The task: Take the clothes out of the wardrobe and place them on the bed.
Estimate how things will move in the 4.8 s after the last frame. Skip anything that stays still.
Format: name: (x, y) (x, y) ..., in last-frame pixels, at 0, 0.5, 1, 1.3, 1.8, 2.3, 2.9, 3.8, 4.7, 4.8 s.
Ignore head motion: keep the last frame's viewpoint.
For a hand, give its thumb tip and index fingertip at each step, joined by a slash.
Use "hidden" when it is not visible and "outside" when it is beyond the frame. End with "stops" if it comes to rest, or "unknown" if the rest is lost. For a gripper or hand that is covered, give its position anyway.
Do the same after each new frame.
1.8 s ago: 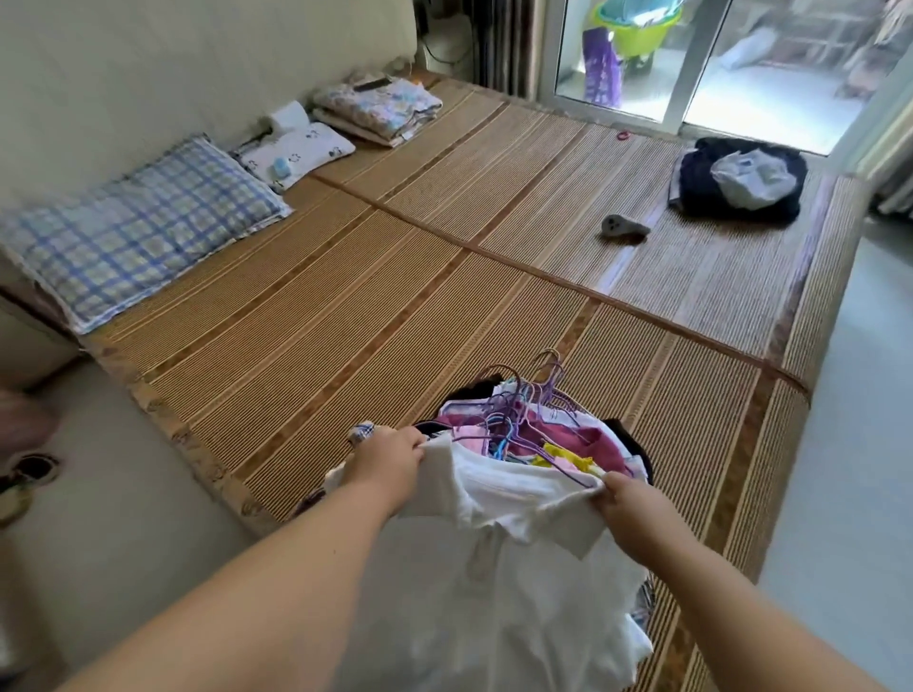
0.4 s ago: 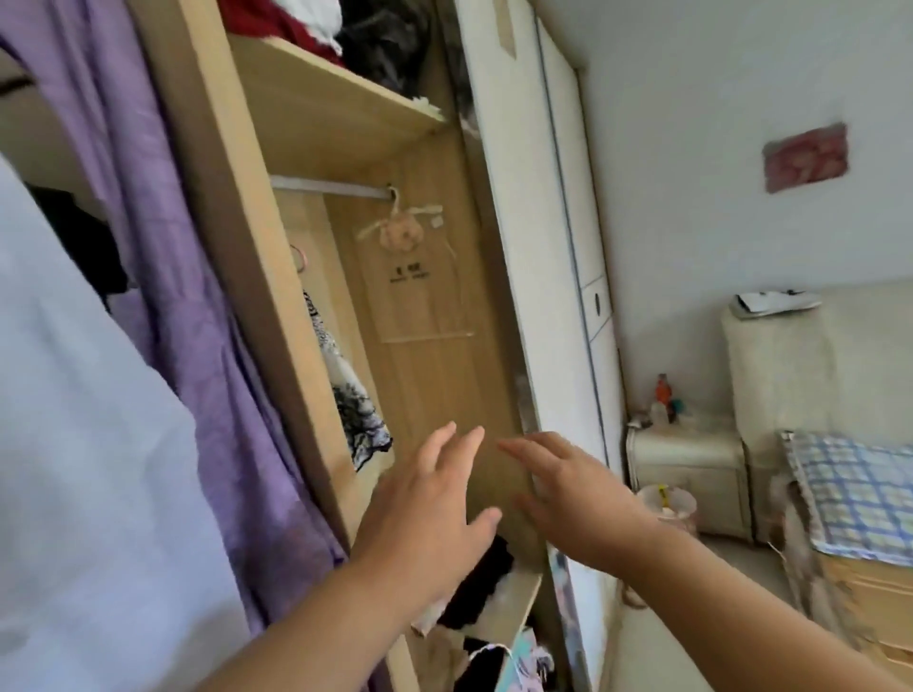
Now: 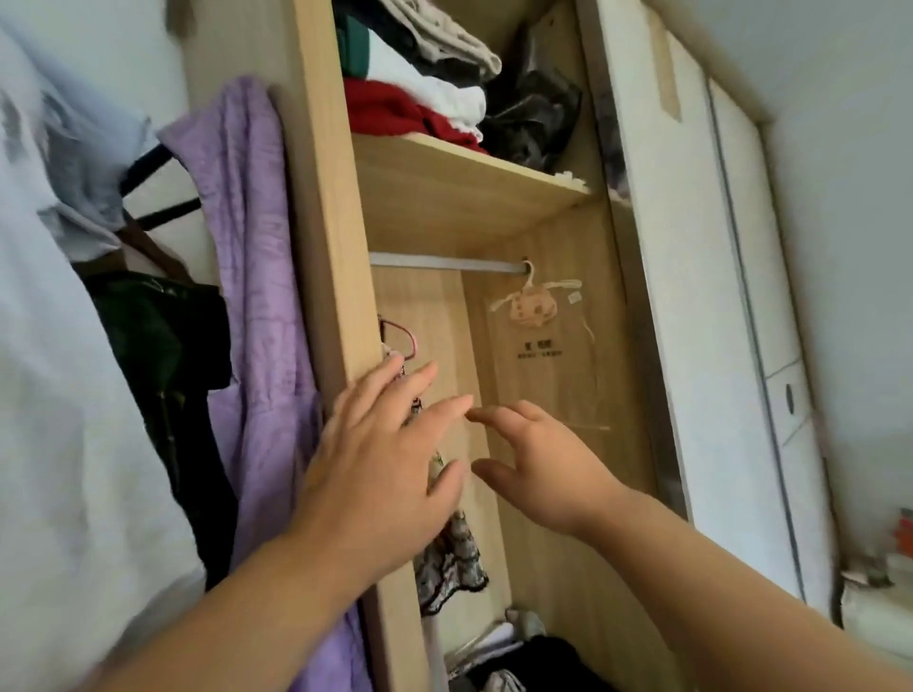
taupe tank top on pink hanger: hidden (388, 332) (391, 341) (416, 337) (507, 439) (664, 581) outside hidden hidden hidden
left hand: (460, 465)/(463, 395) (369, 300)/(305, 207) (373, 300)/(323, 209) (368, 299)/(316, 210) (419, 327)/(387, 236) (517, 423)/(509, 366) outside unknown
right hand: (468, 459)/(460, 400) (397, 324)/(397, 306) (391, 328)/(402, 328) (431, 304)/(430, 310) (534, 322)/(530, 330) (737, 418)/(735, 432) unknown

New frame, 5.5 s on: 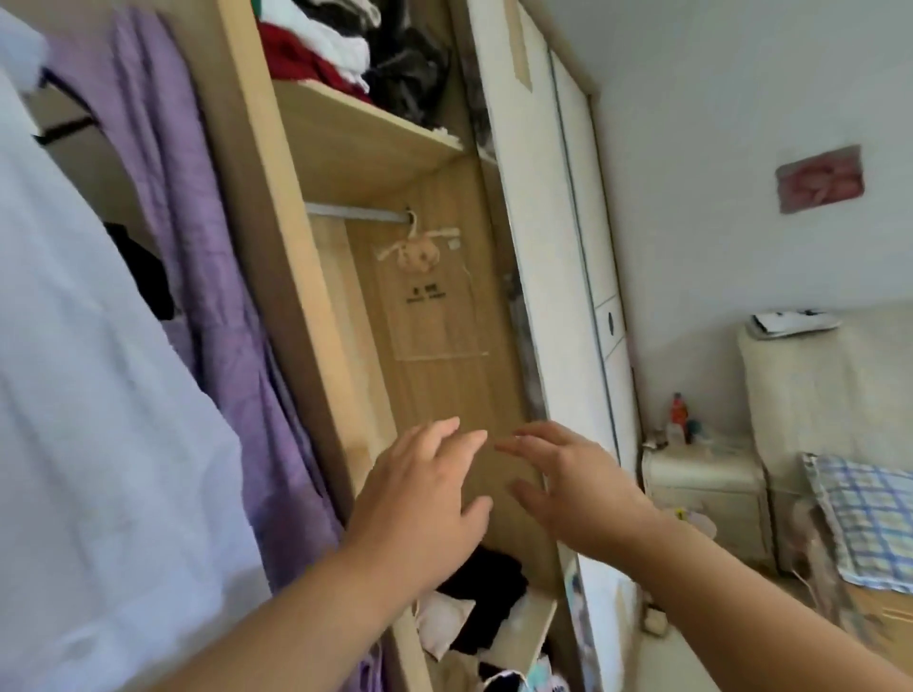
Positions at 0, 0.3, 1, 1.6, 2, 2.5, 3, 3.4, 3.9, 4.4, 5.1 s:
black-and-white floral blouse on purple hanger: hidden hidden (288, 379) (299, 388) (357, 389) (529, 431) (689, 477) (731, 488) (791, 507) (856, 481) (905, 499)
left hand: (494, 490)/(486, 414) (381, 380)/(365, 308) (295, 226)/(253, 119) (295, 225)/(253, 118) (320, 237)/(286, 135) (453, 319)/(426, 278) (588, 365)/(592, 368) (668, 373)/(670, 375) (768, 389)/(768, 392) (835, 383)/(835, 386) outside
right hand: (502, 479)/(485, 432) (387, 365)/(374, 326) (264, 278)/(266, 276) (274, 267)/(278, 277) (357, 252)/(354, 258) (556, 310)/(555, 312) (753, 355)/(735, 352) (816, 400)/(802, 380) outside/(900, 445) outside outside

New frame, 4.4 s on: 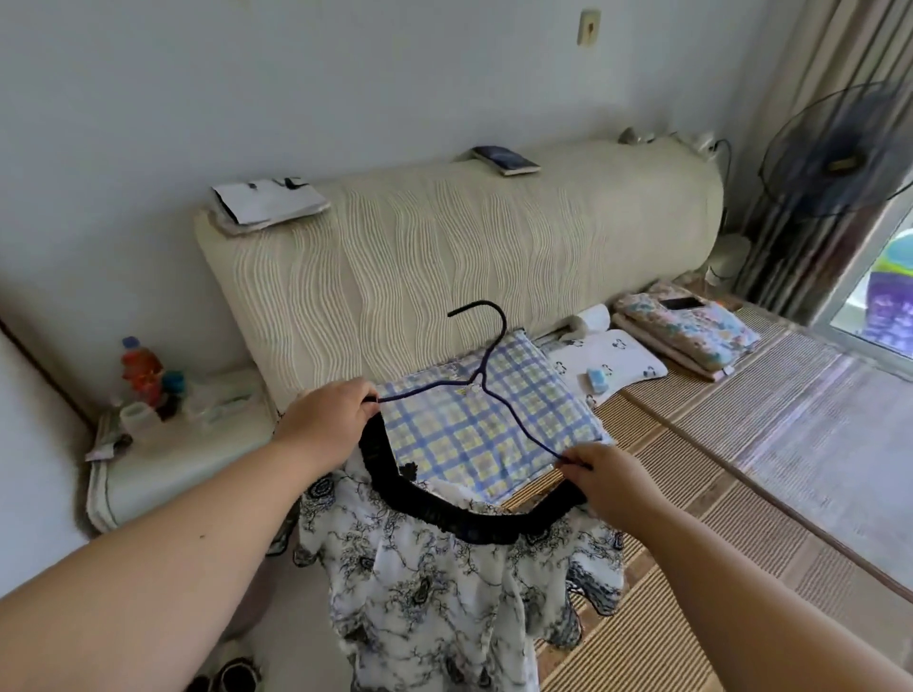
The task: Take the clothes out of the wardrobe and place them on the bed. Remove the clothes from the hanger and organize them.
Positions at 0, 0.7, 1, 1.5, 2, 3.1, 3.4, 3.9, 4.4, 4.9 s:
black-and-white floral blouse on purple hanger: (442, 599) (437, 558) (443, 564) (445, 463) stops
left hand: (375, 393)/(375, 392) (449, 348)/(448, 351) (449, 361)/(451, 359) (532, 419)/(552, 399) outside unknown
right hand: (559, 463)/(551, 469) (532, 396)/(529, 403) (528, 404)/(538, 396) (552, 452)/(575, 431) outside unknown

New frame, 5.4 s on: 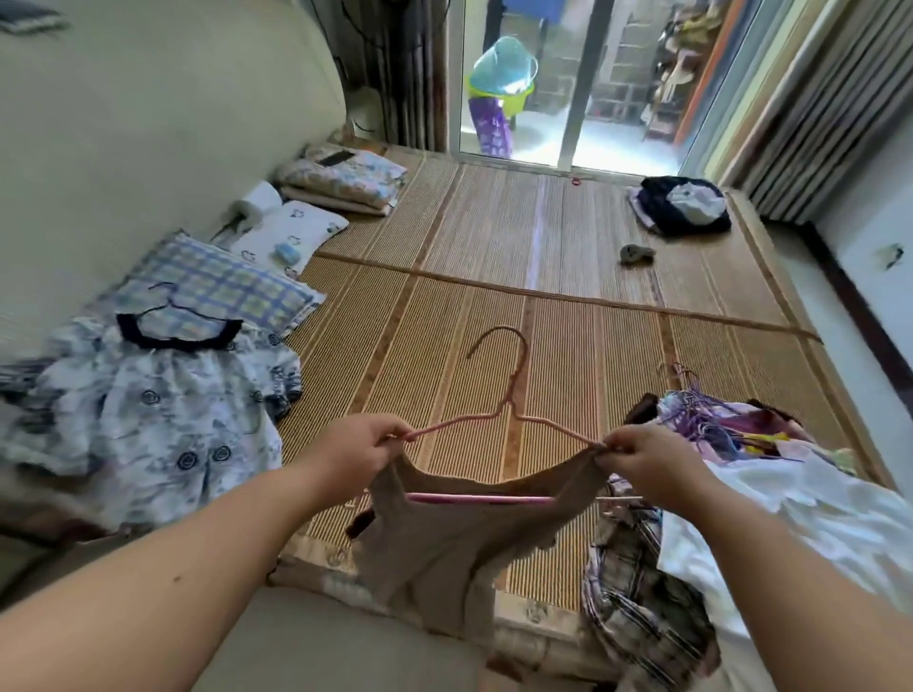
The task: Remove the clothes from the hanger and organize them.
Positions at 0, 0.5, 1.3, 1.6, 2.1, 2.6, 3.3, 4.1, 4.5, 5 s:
white collared shirt on purple hanger: (799, 542) (799, 542) (799, 542) (799, 542) (799, 542) (799, 542) (780, 594) (498, 545) (155, 534) (134, 420)
taupe tank top on pink hanger: (456, 549) (467, 506) (470, 493) stops
left hand: (403, 440)/(418, 447) (445, 371)/(450, 383) (493, 405)/(497, 378) (563, 447)/(577, 409) (733, 543)/(741, 498) (744, 495)/(727, 460) (744, 481)/(737, 480) (375, 471)/(380, 499) outside outside/(12, 283)
right hand: (594, 459)/(597, 468) (571, 391)/(566, 396) (558, 413)/(559, 389) (607, 460)/(607, 423) (824, 565)/(823, 524) (834, 488)/(826, 468) (879, 483)/(878, 481) (542, 410)/(544, 417) (240, 357)/(240, 366) (175, 280)/(172, 283)

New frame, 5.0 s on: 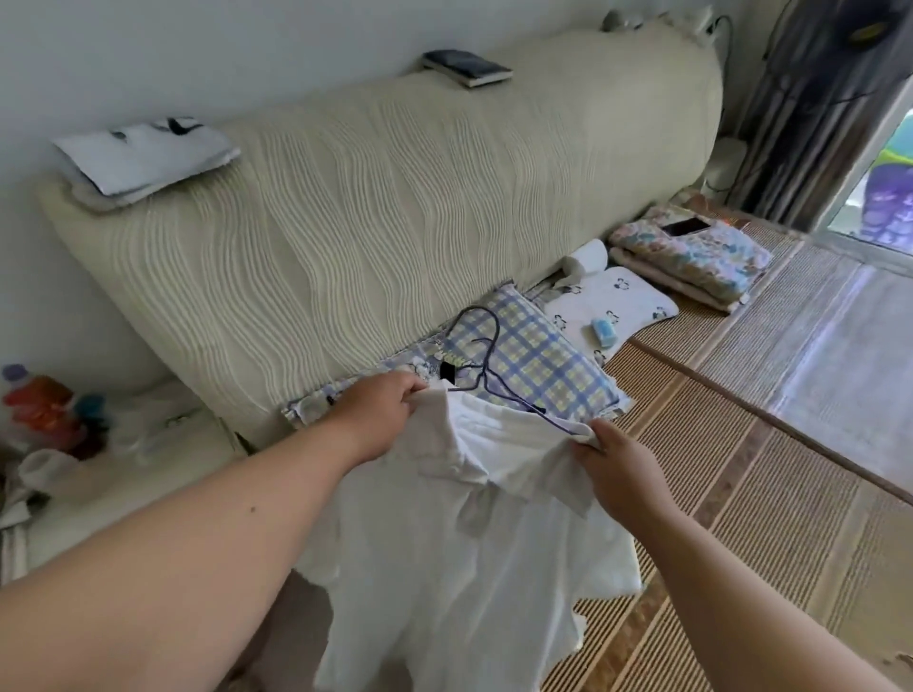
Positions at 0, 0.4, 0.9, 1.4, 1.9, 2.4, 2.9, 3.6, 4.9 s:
white collared shirt on purple hanger: (456, 564) (468, 491) (469, 493) (476, 484) stops
left hand: (409, 399)/(427, 389) (446, 353)/(460, 350) (457, 383)/(458, 362) (527, 476)/(537, 437) outside unknown
right hand: (578, 442)/(575, 447) (551, 388)/(547, 389) (516, 401)/(526, 379) (570, 501)/(573, 452) outside unknown

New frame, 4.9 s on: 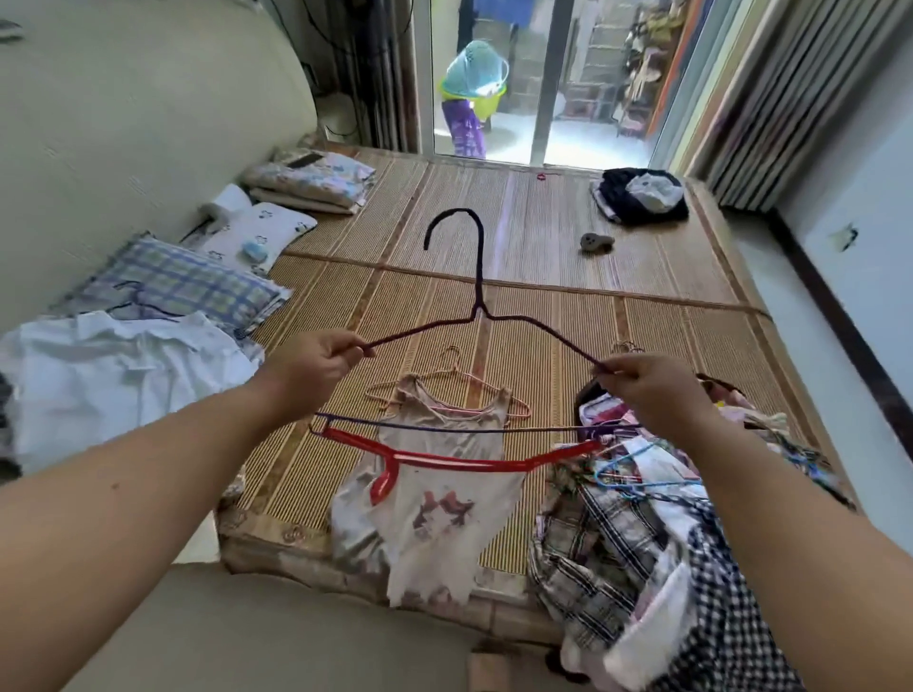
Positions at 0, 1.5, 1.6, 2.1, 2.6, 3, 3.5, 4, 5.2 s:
white red-trimmed camisole on purple hanger: (449, 521) (444, 484) stops
black-and-white gingham top on blue hanger: (728, 614) (728, 614) (728, 614) (728, 614) (728, 614) (677, 585) (674, 588) (434, 586) (296, 485)
left hand: (360, 347)/(379, 358) (497, 414)/(491, 382) (525, 433)/(521, 397) (675, 529)/(672, 488) (693, 501)/(682, 474) (673, 465)/(653, 421) (627, 441)/(634, 455) (265, 458)/(282, 465) (192, 341)/(200, 347)
right hand: (598, 375)/(588, 372) (534, 408)/(533, 376) (552, 430)/(548, 395) (768, 534)/(759, 497) (763, 461)/(760, 443) (790, 449)/(778, 445) (817, 429)/(804, 421) (520, 418)/(511, 408) (322, 328)/(323, 337)

